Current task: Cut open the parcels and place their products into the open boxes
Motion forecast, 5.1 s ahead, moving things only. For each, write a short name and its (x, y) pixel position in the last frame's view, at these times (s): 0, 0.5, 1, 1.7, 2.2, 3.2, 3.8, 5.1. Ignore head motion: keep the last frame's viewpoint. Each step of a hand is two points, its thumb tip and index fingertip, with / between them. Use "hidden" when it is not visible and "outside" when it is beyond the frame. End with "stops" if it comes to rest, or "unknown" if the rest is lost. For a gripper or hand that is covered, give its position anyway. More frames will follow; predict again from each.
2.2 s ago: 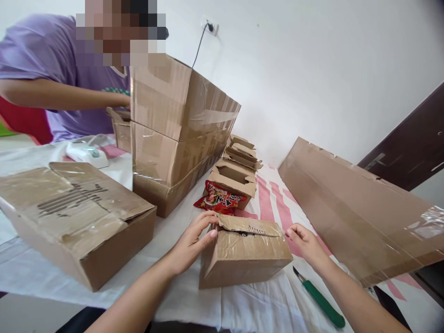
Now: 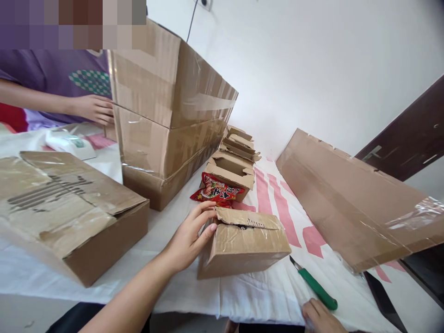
small cardboard box with torn flaps: (243, 242) (242, 243) (245, 242) (244, 243) (244, 243) (246, 239) (250, 241) (232, 208)
white and yellow product packet: hidden hidden hidden hidden hidden (244, 233) (244, 233) (283, 178)
left hand: (215, 223)/(220, 218) (214, 223)/(219, 218) (225, 236)/(223, 224) (225, 236)/(226, 224) (226, 234)/(228, 220) (220, 226)/(226, 205) (229, 275)/(226, 206) (197, 220)/(204, 184)

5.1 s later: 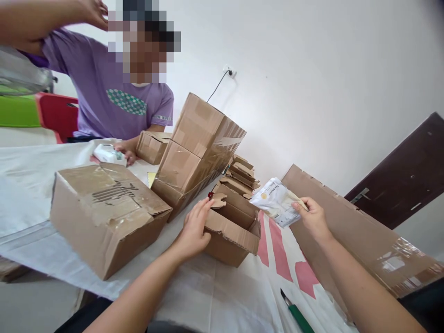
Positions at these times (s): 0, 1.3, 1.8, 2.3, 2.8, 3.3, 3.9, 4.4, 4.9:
small cardboard box with torn flaps: (232, 227) (234, 229) (233, 221) (228, 208) (227, 209) (231, 208) stops
white and yellow product packet: (276, 202) (234, 272) (220, 250) (217, 231) (214, 228) (214, 229) (215, 226) (219, 224) (219, 224)
taped cardboard box with ribbed patch: (110, 215) (110, 215) (110, 215) (110, 215) (110, 215) (110, 215) (110, 215) (110, 215) (118, 223)
left hand: (203, 232)/(214, 201) (213, 280)/(222, 258) (202, 247)/(200, 238) (200, 227)/(194, 214) (214, 242)/(210, 231) (213, 238)/(211, 223) (215, 237)/(212, 219) (223, 260)/(232, 243) (127, 184)/(113, 175)
right hand: (293, 202)/(295, 205) (249, 282)/(252, 273) (225, 270)/(238, 249) unknown

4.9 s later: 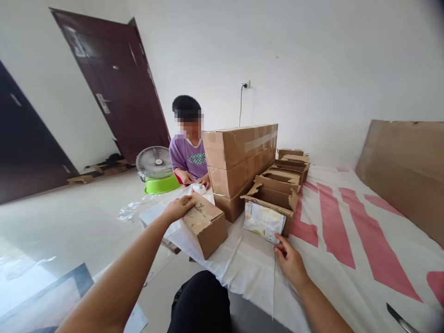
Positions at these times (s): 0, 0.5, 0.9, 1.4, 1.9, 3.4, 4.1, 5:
taped cardboard box with ribbed patch: (205, 224) (246, 247) (278, 262) (300, 274) (315, 279) (316, 278) (317, 278) (311, 277)
green-handled knife: (401, 316) (401, 316) (401, 316) (401, 316) (401, 316) (401, 316) (329, 245) (403, 287)
left hand: (196, 199)/(192, 197) (233, 228)/(226, 224) (266, 240)/(255, 234) (271, 237)/(270, 235) (267, 228)/(270, 228) (276, 238)/(278, 240) (276, 240)/(275, 240) (276, 238)/(277, 233)
right hand: (276, 247)/(274, 234) (281, 236)/(279, 241) (371, 281)/(375, 286) (393, 289)/(400, 301) (392, 289)/(398, 302) (415, 327)/(407, 313) (344, 256)/(317, 232) (415, 291)/(379, 281)

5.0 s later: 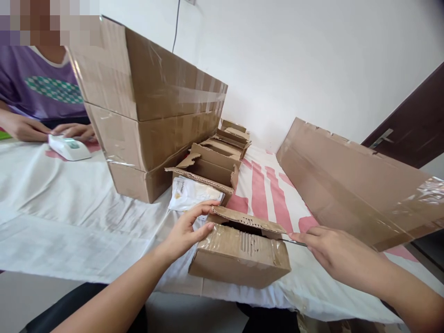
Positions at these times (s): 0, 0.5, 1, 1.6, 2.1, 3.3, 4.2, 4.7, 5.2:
green-handled knife: (305, 243) (296, 246) (300, 264) stops
left hand: (214, 223)/(215, 215) (214, 222)/(215, 217) (214, 228)/(221, 228) (215, 230)/(217, 234) (216, 231)/(220, 232) (215, 231)/(218, 234) (214, 228)/(217, 232) (215, 226)/(218, 231) (216, 228)/(222, 233)
right hand: (310, 244)/(292, 242) (301, 252)/(288, 242) (304, 240)/(300, 235) (279, 244)/(279, 252) (280, 242)/(278, 240) (280, 242)/(277, 245) (298, 263)/(300, 271) (303, 297)/(302, 294) (310, 261)/(310, 256)

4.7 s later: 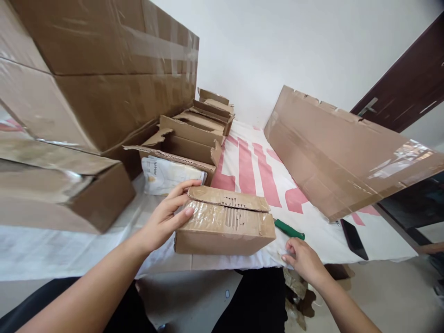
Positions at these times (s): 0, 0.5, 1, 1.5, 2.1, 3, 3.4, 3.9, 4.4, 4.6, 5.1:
left hand: (193, 207)/(199, 211) (193, 208)/(203, 212) (192, 212)/(202, 217) (193, 212)/(196, 222) stops
right hand: (287, 256)/(286, 254) (293, 228)/(294, 224) (272, 223)/(267, 226) (272, 222)/(270, 228) (271, 225)/(267, 233) (292, 213)/(294, 213) (292, 256)/(286, 257) (288, 272)/(286, 260) (282, 261)/(286, 263) (282, 259)/(289, 259) (283, 261)/(285, 260)

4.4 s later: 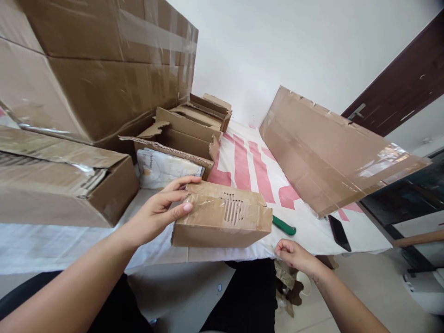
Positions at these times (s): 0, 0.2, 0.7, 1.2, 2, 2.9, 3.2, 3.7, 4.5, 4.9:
taped cardboard box with ribbed patch: (223, 216) (223, 214) (224, 215) (223, 215) (226, 223) (228, 215) (222, 219) (212, 217) (230, 217) (232, 215)
left hand: (192, 202)/(194, 212) (192, 202)/(193, 212) (192, 202)/(194, 212) (193, 203)/(194, 211) (205, 242)/(207, 232) (207, 242)/(205, 234) (217, 248)/(216, 242) (225, 243)/(220, 240) (206, 242)/(199, 199) (206, 246)/(207, 205)
right hand: (275, 253)/(279, 255) (276, 251)/(282, 251) (276, 253)/(277, 252) (277, 254)/(281, 244) (279, 232)/(283, 231) (239, 224)/(235, 188) (229, 211)/(221, 198) (206, 212)/(179, 201) (254, 224)/(248, 195) (255, 208)/(252, 198)

